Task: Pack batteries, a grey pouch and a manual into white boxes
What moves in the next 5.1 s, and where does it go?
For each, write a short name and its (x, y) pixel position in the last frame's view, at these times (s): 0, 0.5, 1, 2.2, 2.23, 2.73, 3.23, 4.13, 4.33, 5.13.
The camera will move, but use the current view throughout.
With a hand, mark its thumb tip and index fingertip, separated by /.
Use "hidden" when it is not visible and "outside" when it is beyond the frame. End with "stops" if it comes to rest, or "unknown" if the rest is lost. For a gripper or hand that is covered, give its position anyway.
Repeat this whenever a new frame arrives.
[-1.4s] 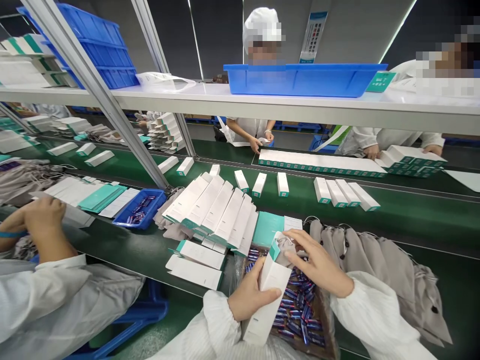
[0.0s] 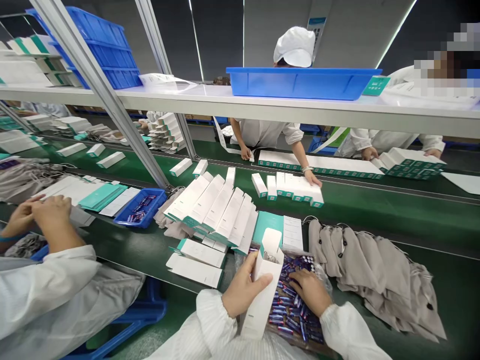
white box with teal ends: (262, 293) (260, 294) (257, 294) (262, 303) (262, 302) (287, 205) (266, 187) hidden hidden hidden
teal manual: (269, 225) (269, 225) (269, 225) (269, 225) (269, 225) (269, 225) (269, 225) (270, 227) (261, 271) (256, 294)
left hand: (272, 274)/(268, 256) (270, 282)/(259, 248) (265, 281)/(263, 264) (276, 286)/(271, 265) (279, 288)/(274, 265) (250, 267)/(249, 264) (258, 281)/(260, 283) (252, 258)/(262, 270) (257, 262)/(266, 268) (251, 302)/(257, 292)
right hand: (292, 279)/(288, 278) (274, 263)/(272, 265) (274, 245)/(264, 246) (273, 276)/(267, 271) (274, 277)/(268, 270) (298, 208)/(298, 210) (268, 197)/(268, 196) (284, 227)/(286, 231) (273, 303)/(271, 305) (296, 225)/(297, 221)

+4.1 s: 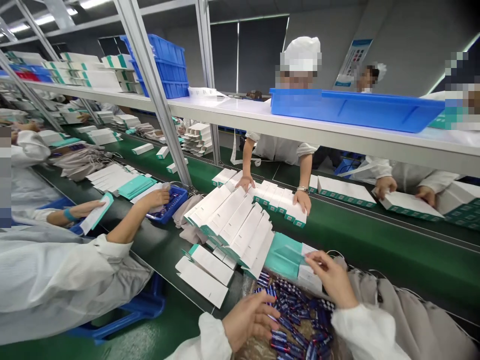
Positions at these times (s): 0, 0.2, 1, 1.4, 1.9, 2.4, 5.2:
teal manual: (289, 253) (274, 304) (264, 328) (265, 325) (279, 327) (279, 325) (256, 294)
white printed leaflet: hidden (312, 265) (312, 268) (319, 262) (282, 327) (277, 326) (254, 333)
left hand: (265, 285)/(274, 302) (270, 292)/(279, 301) (257, 337)/(265, 327) (260, 327)/(267, 311) (282, 311)/(284, 309) (278, 312)/(280, 308) (260, 314)/(269, 299)
right hand: (305, 258)/(307, 263) (285, 350)/(282, 351) (317, 255)/(318, 250) (332, 249)/(330, 249) (298, 286)/(294, 284) unknown

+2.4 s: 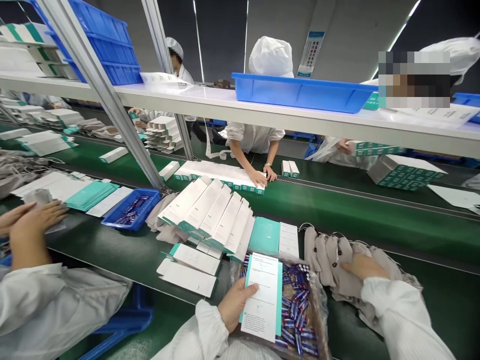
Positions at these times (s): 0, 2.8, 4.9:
teal manual: (264, 297) (240, 276) hidden
white printed leaflet: (260, 297) (238, 308) hidden
left hand: (262, 286)/(264, 283) (244, 291)/(253, 277) (195, 191)/(189, 187)

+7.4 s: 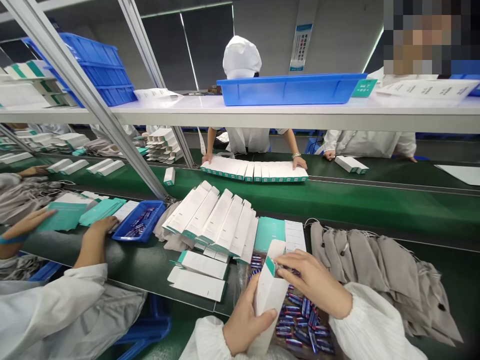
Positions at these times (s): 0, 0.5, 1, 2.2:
grey drawstring pouch: (279, 266) (261, 260) (272, 263) hidden
blue battery pack: hidden (292, 283) (290, 245) hidden
left hand: (277, 313)/(271, 274) (263, 274)/(263, 264) (274, 282)/(258, 252) (276, 283)/(263, 266)
right hand: (278, 271)/(270, 269) (292, 286)/(285, 282) (291, 247)/(287, 241) (274, 270)/(265, 263)

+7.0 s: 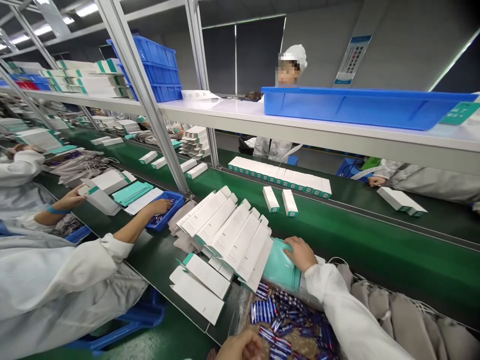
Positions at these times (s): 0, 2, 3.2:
teal manual: (282, 264) (276, 336) (286, 338)
white printed leaflet: hidden (296, 344) (272, 338)
grey drawstring pouch: hidden (419, 357) outside
right hand: (286, 250)/(283, 245) (315, 305)/(316, 311) (424, 335)/(420, 321)

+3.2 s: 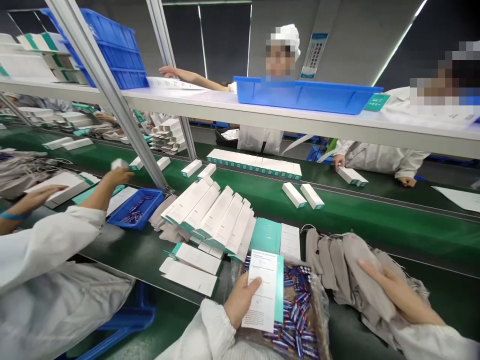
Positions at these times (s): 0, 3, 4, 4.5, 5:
teal manual: (270, 287) (291, 269) (293, 265) (272, 261) hidden
grey drawstring pouch: (366, 274) (317, 255) (318, 261) (282, 266) (257, 257)
white box with teal ends: (201, 205) (207, 226) (248, 283) (261, 294) (255, 299)
left hand: (264, 276)/(266, 273) (215, 239)/(211, 217) (240, 292)/(246, 268) (266, 316)/(263, 276) (264, 289)/(258, 266)
right hand: (359, 259)/(359, 254) (298, 275)/(298, 253) (295, 268)/(291, 252) (287, 264)/(279, 250) (284, 264)/(276, 266)

